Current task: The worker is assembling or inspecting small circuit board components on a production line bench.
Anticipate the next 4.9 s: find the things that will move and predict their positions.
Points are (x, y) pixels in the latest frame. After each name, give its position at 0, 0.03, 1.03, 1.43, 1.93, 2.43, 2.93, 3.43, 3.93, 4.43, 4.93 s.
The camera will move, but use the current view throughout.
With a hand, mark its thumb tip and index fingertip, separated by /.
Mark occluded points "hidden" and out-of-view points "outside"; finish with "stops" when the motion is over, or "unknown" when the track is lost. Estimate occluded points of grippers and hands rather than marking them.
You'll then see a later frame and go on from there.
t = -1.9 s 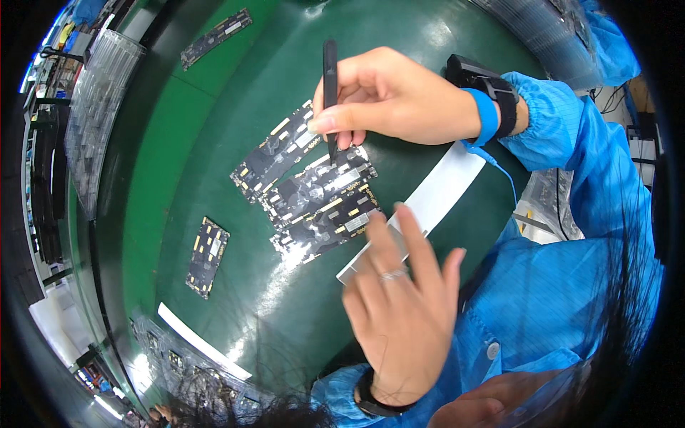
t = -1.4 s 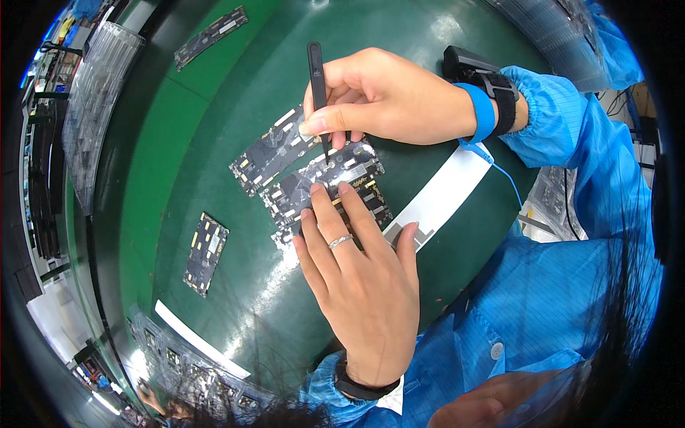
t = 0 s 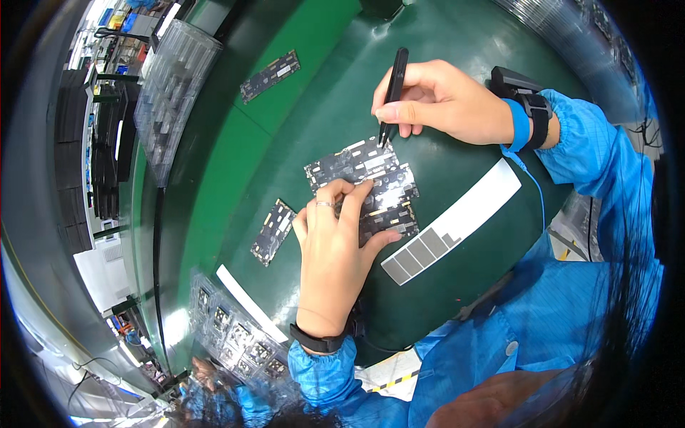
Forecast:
black tweezers: (393, 94) (393, 94) (397, 102) (399, 124) (394, 110) (397, 121) (399, 123) (407, 123) (404, 108) (411, 93) (430, 148)
white backing strip with gray stickers: (455, 226) (455, 226) (455, 226) (455, 226) (455, 226) (455, 226) (455, 226) (455, 226) (455, 226) (455, 226) (438, 209)
pair of black circuit boards: (380, 205) (380, 207) (343, 255) (204, 185) (201, 189) (195, 200) stops
black circuit board: (349, 164) (349, 164) (349, 164) (352, 156) (373, 150) (374, 149) (374, 149) (374, 149) (386, 157) (390, 162) (390, 162)
black circuit board: (269, 75) (269, 75) (269, 75) (269, 75) (250, 94) (363, 101) (363, 101) (363, 101) (367, 110) (358, 147) (358, 147)
black circuit board: hidden hidden outside outside outside outside (317, 24) (328, 86) (346, 79) (330, 121) (330, 121)
left hand: (388, 239)/(364, 184) (391, 241)/(368, 186) (344, 269)/(322, 275) (201, 185)/(189, 192) (241, 121)/(227, 104) (345, 72)/(324, 73) (301, 62)/(294, 57) (318, 126)/(306, 108) (352, 126)/(352, 93) (412, 216)/(410, 166) (514, 250)/(498, 191)
right hand: (383, 117)/(373, 116) (391, 116)/(382, 115) (391, 123)/(383, 124) (394, 150)/(386, 146) (395, 138)/(389, 135) (399, 141)/(392, 140) (397, 147)/(391, 144) (407, 147)/(402, 142) (401, 134)/(401, 132) (410, 121)/(406, 121) (435, 181)/(435, 167)

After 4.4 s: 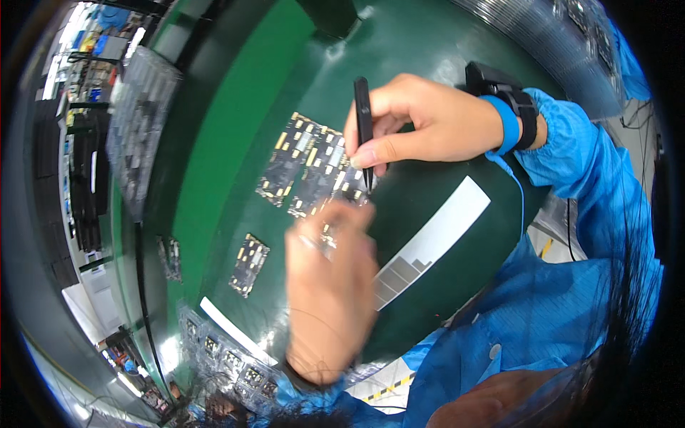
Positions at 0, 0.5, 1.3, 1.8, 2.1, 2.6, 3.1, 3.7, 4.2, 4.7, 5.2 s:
black tweezers: (365, 131) (390, 181) (333, 141) (334, 144) (327, 147) (323, 155) (390, 178) (393, 178) (363, 124) (365, 123) (385, 105)
white backing strip with gray stickers: (430, 245) (407, 227) (411, 210) (419, 210) (419, 214) (409, 219) (405, 232) (412, 232) (406, 215) (409, 217) (413, 207)
black circuit board: (351, 193) (351, 193) (351, 193) (348, 209) (346, 211) (346, 210) (339, 211) (339, 211) (345, 211) (349, 208) (354, 207)
left hand: (377, 248)/(370, 201) (486, 262)/(465, 210) (475, 247)/(451, 197) (466, 241)/(419, 190) (465, 244)/(418, 191) (457, 241)/(405, 195) (489, 273)/(452, 221) (487, 270)/(462, 220) (469, 238)/(414, 192) stops
right hand: (364, 164)/(362, 159) (396, 216)/(396, 199) (335, 172)/(339, 163) (331, 176)/(335, 166) (333, 177)/(335, 169) (332, 191)/(336, 176) (391, 214)/(383, 201) (395, 213)/(393, 201) (361, 156)/(360, 146) (363, 156)/(364, 146) (384, 140)/(371, 134)

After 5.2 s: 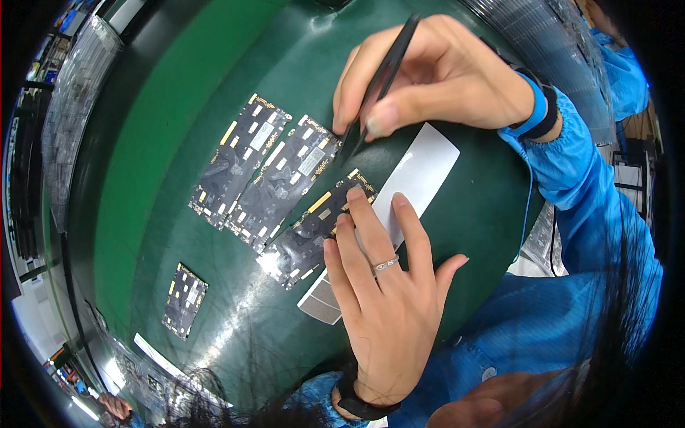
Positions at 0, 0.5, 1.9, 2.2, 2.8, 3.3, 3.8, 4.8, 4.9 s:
black tweezers: (378, 88) (377, 201) (366, 123) (360, 120) (360, 123) (361, 122) (357, 126) (387, 67) (374, 67)
white backing strip with gray stickers: (383, 223) (371, 251) (376, 243) (375, 239) (377, 238) (377, 238) (366, 238) (395, 243) (396, 219)
black circuit board: (318, 229) (315, 234) (315, 234) (315, 234) (315, 234) (315, 234) (312, 235) (145, 109) (126, 151)
left hand: (453, 254)/(395, 204) (473, 290)/(451, 237) (461, 281)/(429, 226) (460, 273)/(421, 216) (459, 273)/(423, 215) (457, 271)/(421, 215) (460, 267)/(409, 211) (271, 185)/(188, 126) (430, 261)/(371, 197)
right hand: (373, 136)/(351, 127) (387, 244)/(374, 226) (358, 167)/(355, 156) (352, 163)/(351, 153) (356, 166)/(355, 156) (353, 162)/(350, 155) (356, 169)/(351, 157) (377, 87)/(354, 83) (365, 91)/(342, 88)

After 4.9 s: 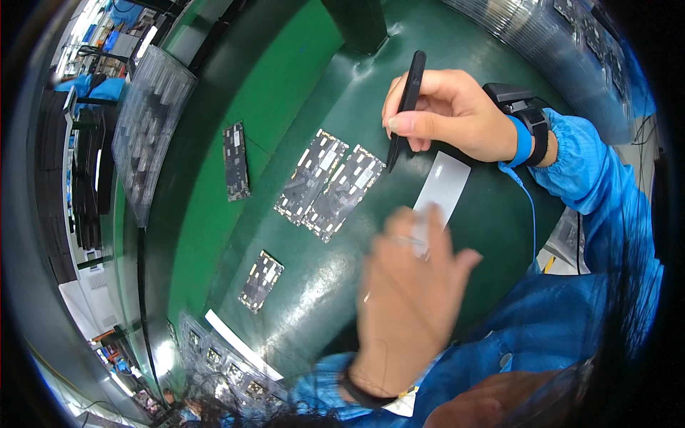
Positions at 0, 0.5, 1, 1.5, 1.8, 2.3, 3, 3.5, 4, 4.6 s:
black tweezers: (405, 110) (401, 173) (404, 184) (409, 187) (412, 176) (405, 104) (386, 131) (375, 130) (400, 119) (409, 194)
white backing strip with gray stickers: (426, 214) (386, 223) (384, 228) (392, 227) (392, 225) (411, 217) (418, 222) (408, 220) (403, 221) (402, 236)
black circuit board: (236, 160) (236, 160) (228, 167) (222, 194) stops
black circuit board: (344, 193) (344, 193) (344, 193) (344, 193) (344, 193) (357, 200) (382, 202) (369, 199) stops
left hand: (457, 250)/(411, 199) (480, 258)/(447, 209) (257, 187)/(227, 185) (460, 292)/(432, 235) (465, 287)/(437, 232) (457, 232)/(412, 187) (475, 244)/(438, 193) (471, 239)/(421, 191) (484, 261)/(444, 209) (494, 284)/(477, 229)
right hand: (398, 128)/(386, 125) (401, 202)/(393, 192) (404, 213)/(396, 199) (410, 218)/(401, 203) (409, 207)/(402, 198) (401, 123)/(392, 121) (378, 155)/(377, 153) (369, 162)/(373, 153) (397, 167)/(383, 157) (415, 231)/(406, 217)

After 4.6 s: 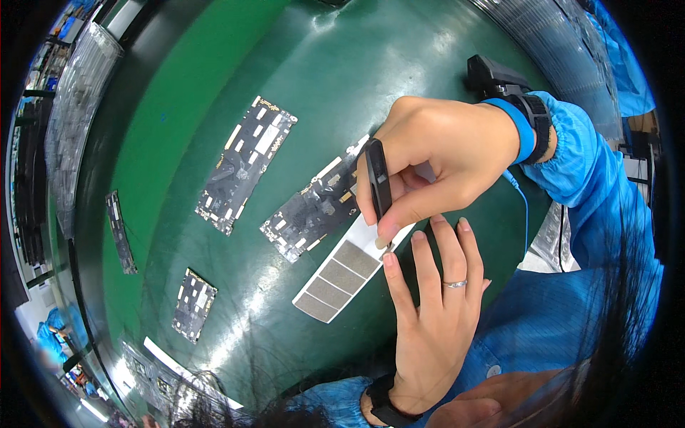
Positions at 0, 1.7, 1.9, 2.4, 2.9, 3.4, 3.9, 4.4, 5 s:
black tweezers: (380, 190) (368, 78) (370, 92) (386, 217) (393, 187) (405, 104) (400, 101) (393, 102) (416, 52)
white backing strip with gray stickers: (367, 242) (387, 220) (368, 240) (355, 259) (370, 248) (379, 239) (379, 234) (378, 232) (409, 230)
black circuit board: (319, 203) (330, 202) (328, 205) (328, 205) (328, 205) (328, 205) (331, 201) (328, 202) (337, 208)
left hand: (474, 286)/(459, 228) (463, 227)/(401, 174) (499, 273)/(452, 207) (489, 298)/(471, 232) (491, 298)/(474, 232) (457, 268)/(419, 208) (455, 270)/(416, 207) (454, 266)/(410, 203) (329, 227)/(306, 201)
right hand: (391, 241)/(377, 222) (359, 114)/(358, 115) (363, 144)/(353, 133) (389, 260)/(375, 237) (395, 239)/(385, 221) (391, 137)/(386, 132) (367, 128)/(371, 127) (372, 135)/(379, 128) (399, 70)/(388, 74)

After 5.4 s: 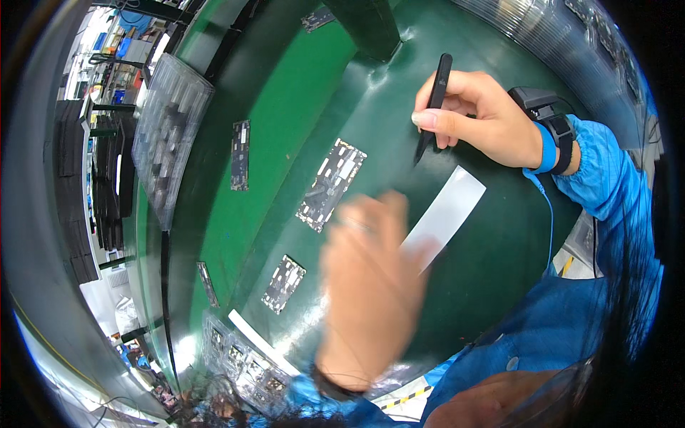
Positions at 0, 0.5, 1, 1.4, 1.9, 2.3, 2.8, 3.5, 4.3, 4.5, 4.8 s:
black tweezers: (432, 107) (393, 135) (395, 186) (401, 186) (396, 177) (358, 139) (361, 139) (382, 178) (376, 159) (378, 123) (376, 129)
white backing strip with gray stickers: (433, 230) (398, 221) (402, 231) (415, 235) (412, 239) (426, 218) (423, 220) (410, 235) (410, 226) (421, 222) (427, 218)
black circuit board: (331, 184) (342, 191) (359, 218) (359, 218) (359, 218) (370, 212) (368, 208) (364, 220) (364, 220) (364, 220) (373, 211)
left hand: (418, 242)/(378, 195) (424, 217)/(370, 184) (499, 262)/(459, 215) (506, 268)/(477, 221) (501, 264)/(474, 217) (469, 231)/(415, 193) (464, 231)/(410, 190) (497, 269)/(454, 222) (486, 267)/(457, 220) (485, 264)/(454, 222) (474, 230)/(427, 192)
right hand: (423, 125)/(417, 123) (383, 154)/(376, 151) (390, 215)/(386, 201) (397, 217)/(394, 202) (391, 203)/(388, 197) (350, 165)/(356, 161) (352, 165)/(361, 160) (384, 209)/(379, 199) (374, 191)/(375, 186) (369, 149)/(373, 148) (369, 157)/(379, 155)

